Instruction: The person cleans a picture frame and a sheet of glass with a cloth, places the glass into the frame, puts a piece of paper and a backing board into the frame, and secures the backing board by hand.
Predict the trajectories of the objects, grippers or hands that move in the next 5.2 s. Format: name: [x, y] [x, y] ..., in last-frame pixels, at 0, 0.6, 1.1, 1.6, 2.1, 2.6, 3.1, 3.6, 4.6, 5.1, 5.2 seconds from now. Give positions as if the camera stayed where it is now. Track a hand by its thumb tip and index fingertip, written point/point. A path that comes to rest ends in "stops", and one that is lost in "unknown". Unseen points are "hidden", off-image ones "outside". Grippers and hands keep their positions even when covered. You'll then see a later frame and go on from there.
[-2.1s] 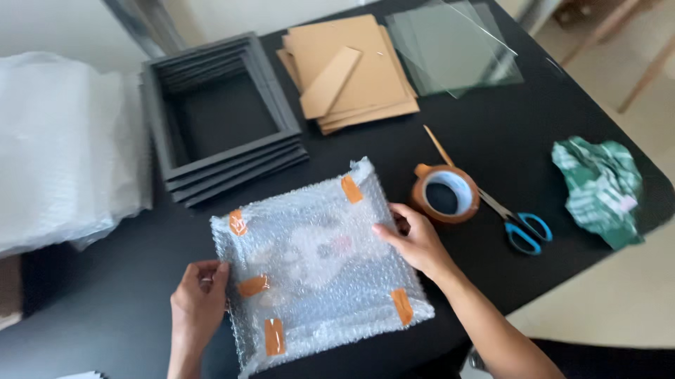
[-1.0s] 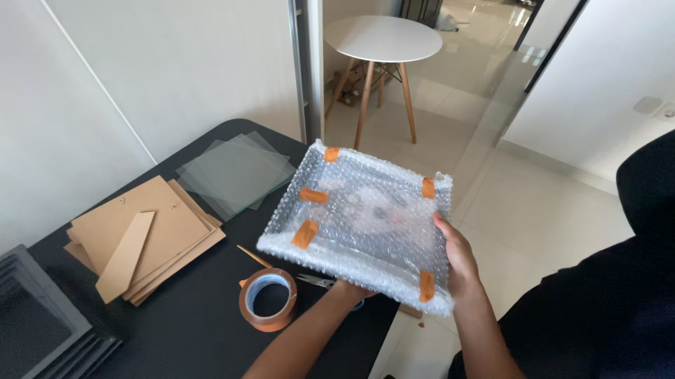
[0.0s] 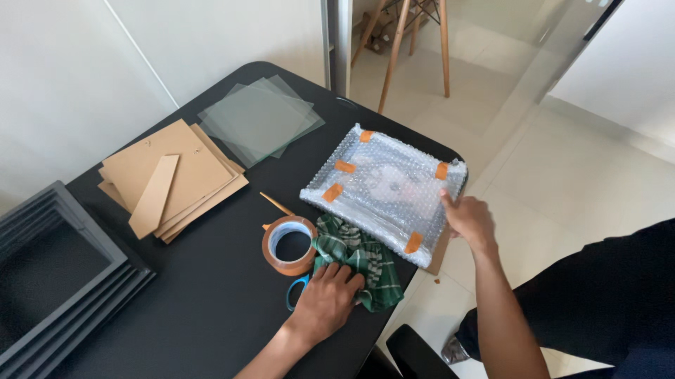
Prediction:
green plaid cloth: [359, 263] [337, 252] [317, 304] [347, 271] [353, 272] [357, 271] [323, 278] [217, 200] [244, 208] stops
black picture frame: [51, 268] [51, 268] [51, 268] [51, 268] [51, 268] [51, 268] [51, 268] [51, 268] [26, 272] [37, 266] [34, 266]
blue-handled scissors: [298, 290] hidden hidden hidden hidden hidden hidden [287, 298] stops
left hand: [349, 291]/[356, 290] [346, 286]/[343, 271] [308, 319]/[304, 259] [337, 282]/[339, 227] [336, 267]/[337, 226] [346, 265]/[359, 223] [321, 284]/[301, 248] [211, 273]/[174, 246] [24, 363]/[20, 364] outside outside
right hand: [440, 191]/[446, 218] [374, 268]/[342, 252] [314, 303]/[310, 273] [389, 244]/[385, 225] [354, 263]/[353, 235] [366, 254]/[357, 234] [310, 279]/[311, 230] [243, 198]/[215, 198] [111, 260]/[118, 243] [117, 254]/[131, 242] [118, 254]/[132, 241]

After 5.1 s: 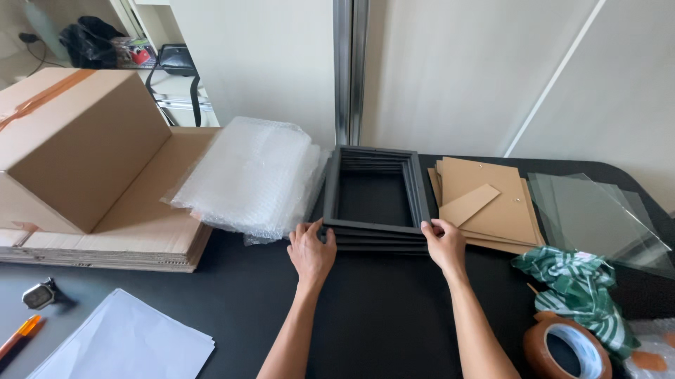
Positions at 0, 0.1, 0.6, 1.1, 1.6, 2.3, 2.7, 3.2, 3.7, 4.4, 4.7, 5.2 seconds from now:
green plaid cloth: [578, 293] [578, 293] [578, 293] [578, 293] [578, 293] [563, 278] [566, 260] [440, 315] [455, 304] [486, 328] [467, 311] [368, 300]
black picture frame: [376, 189] [377, 189] [378, 274] [380, 350] [380, 341] [387, 351] [401, 360] [405, 364] [418, 370] [414, 358] [419, 363] [423, 348]
left hand: [331, 232]/[323, 224] [332, 230]/[322, 221] [342, 348]/[325, 359] outside outside [339, 296]/[323, 289] [341, 307]/[329, 306] [346, 291]/[345, 280] [354, 295]/[352, 282] [347, 288]/[347, 275] [350, 291]/[349, 280] [341, 284]/[348, 271]
right hand: [423, 223]/[430, 223] [425, 224]/[432, 223] [454, 314]/[455, 307] [477, 353]/[470, 342] [460, 308]/[453, 299] [567, 287]/[591, 266] [584, 287]/[600, 274] [449, 323]/[441, 284] [458, 301]/[452, 273] [484, 316]/[479, 284] [468, 312]/[460, 279] [373, 291]/[370, 260]

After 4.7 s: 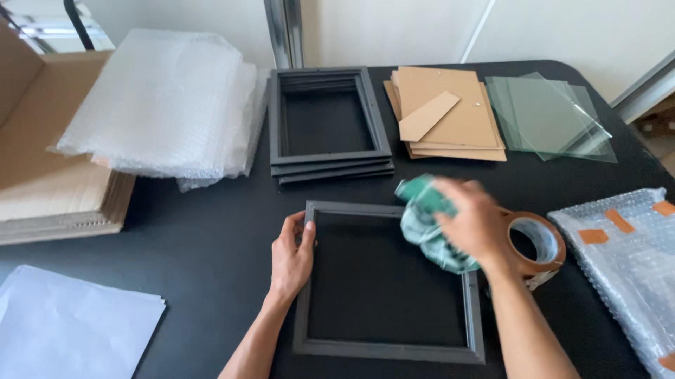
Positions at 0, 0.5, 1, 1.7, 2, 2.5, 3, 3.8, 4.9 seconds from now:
green plaid cloth: [432, 223] [327, 231] [311, 230] [352, 298] [318, 312] [374, 325] [388, 351] [445, 322] [472, 325]
black picture frame: [388, 281] [389, 268] [389, 266] [388, 264] [389, 265] [385, 266] [381, 268] [376, 270] [373, 273]
left hand: [309, 224]/[307, 213] [297, 217]/[303, 203] [300, 218]/[307, 201] [303, 217]/[309, 201] [304, 219]/[309, 201] [300, 221]/[302, 205] [299, 223]/[301, 208] [294, 224]/[297, 209] [293, 224]/[292, 209]
right hand: [433, 224]/[424, 193] [334, 219]/[326, 186] [319, 199]/[314, 175] [357, 265]/[351, 236] [325, 339]/[300, 319] [383, 349]/[348, 336] [415, 371]/[373, 344] [440, 370]/[422, 326] [466, 330]/[459, 293]

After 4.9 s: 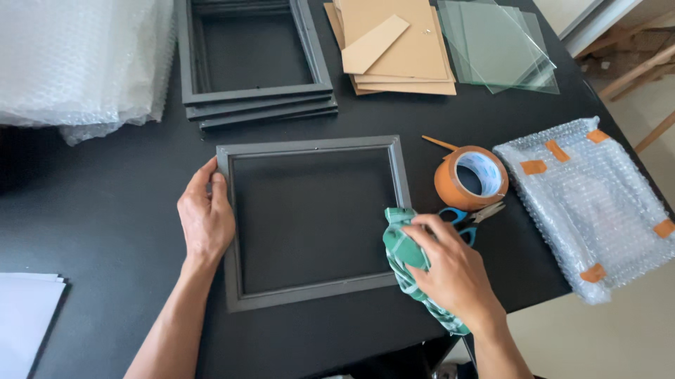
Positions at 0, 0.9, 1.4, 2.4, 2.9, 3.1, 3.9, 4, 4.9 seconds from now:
green plaid cloth: [415, 263] [420, 211] [398, 195] [404, 196] stops
black picture frame: [316, 221] [324, 235] [323, 232] [318, 221] [322, 222] [321, 220] [319, 222] [318, 217] [292, 185]
left hand: [216, 174]/[215, 156] [228, 177]/[233, 161] [222, 177]/[225, 161] [202, 169]/[207, 146] [205, 172]/[210, 151] [201, 170]/[206, 148] [206, 169]/[215, 149] [200, 170]/[209, 150] [133, 181]/[119, 150]
right hand: [412, 268]/[405, 232] [406, 197]/[403, 169] [394, 165]/[394, 142] [342, 163]/[341, 157] [306, 220]/[342, 241] [317, 212]/[351, 233] [453, 116]/[461, 123] [446, 132]/[458, 108] [414, 147]/[408, 133]

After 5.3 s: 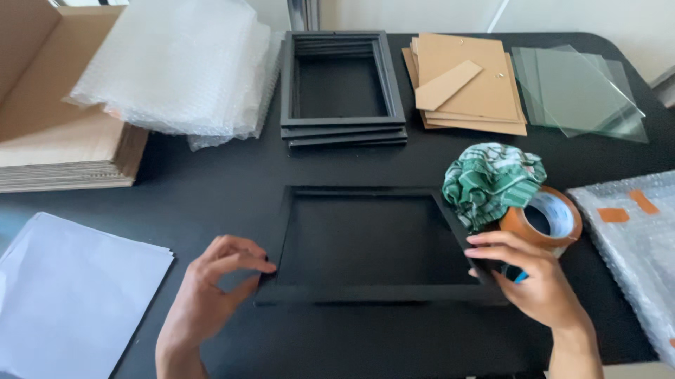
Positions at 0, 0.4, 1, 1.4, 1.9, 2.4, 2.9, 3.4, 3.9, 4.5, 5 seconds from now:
green plaid cloth: [490, 184] [490, 184] [480, 185] [472, 170] [350, 192] [409, 188] [311, 199] [311, 298] [358, 304] [481, 301] [463, 231]
black picture frame: [374, 244] [372, 254] [372, 253] [376, 252] [389, 249] [384, 242] [390, 239] [388, 237] [379, 228] [366, 235] [379, 246]
left hand: [258, 279]/[271, 267] [277, 293]/[290, 285] [305, 204]/[283, 192] [301, 188]/[289, 178] [303, 187]/[300, 172] [285, 175]/[291, 162] [283, 177]/[293, 162] [298, 179]/[304, 156] [285, 180]/[285, 160] [278, 181]/[281, 164] [292, 187]/[290, 172]
right hand: [481, 270]/[471, 256] [471, 281]/[449, 267] [453, 184]/[461, 153] [473, 168]/[505, 119] [334, 224]/[312, 185] [390, 196]/[394, 149] [306, 222]/[284, 200] [320, 346]/[295, 328] [352, 354]/[320, 304] [462, 319]/[459, 290] [446, 235]/[441, 205]

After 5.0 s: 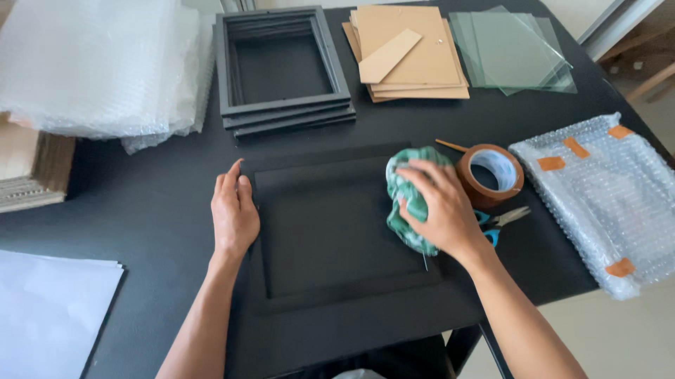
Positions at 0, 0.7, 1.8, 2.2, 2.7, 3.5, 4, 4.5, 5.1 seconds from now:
green plaid cloth: [415, 198] [376, 149] [399, 147] [438, 132] [564, 120] [351, 159] [462, 141] [459, 128] [421, 130]
black picture frame: [341, 225] [327, 222] [369, 234] [373, 233] [372, 235] [365, 240] [348, 240] [322, 236] [336, 244]
left hand: [243, 178]/[240, 163] [225, 175]/[227, 160] [285, 162]/[289, 146] [303, 156]/[305, 141] [300, 161]/[303, 145] [289, 162]/[296, 151] [259, 176]/[265, 159] [223, 179]/[228, 159] [243, 185]/[234, 164]
right hand: [401, 204]/[392, 176] [355, 153]/[343, 125] [378, 162]/[367, 131] [424, 144]/[427, 112] [580, 139]/[628, 129] [340, 179]/[315, 147] [461, 129]/[488, 93] [474, 107]/[489, 92] [409, 206]/[417, 186]

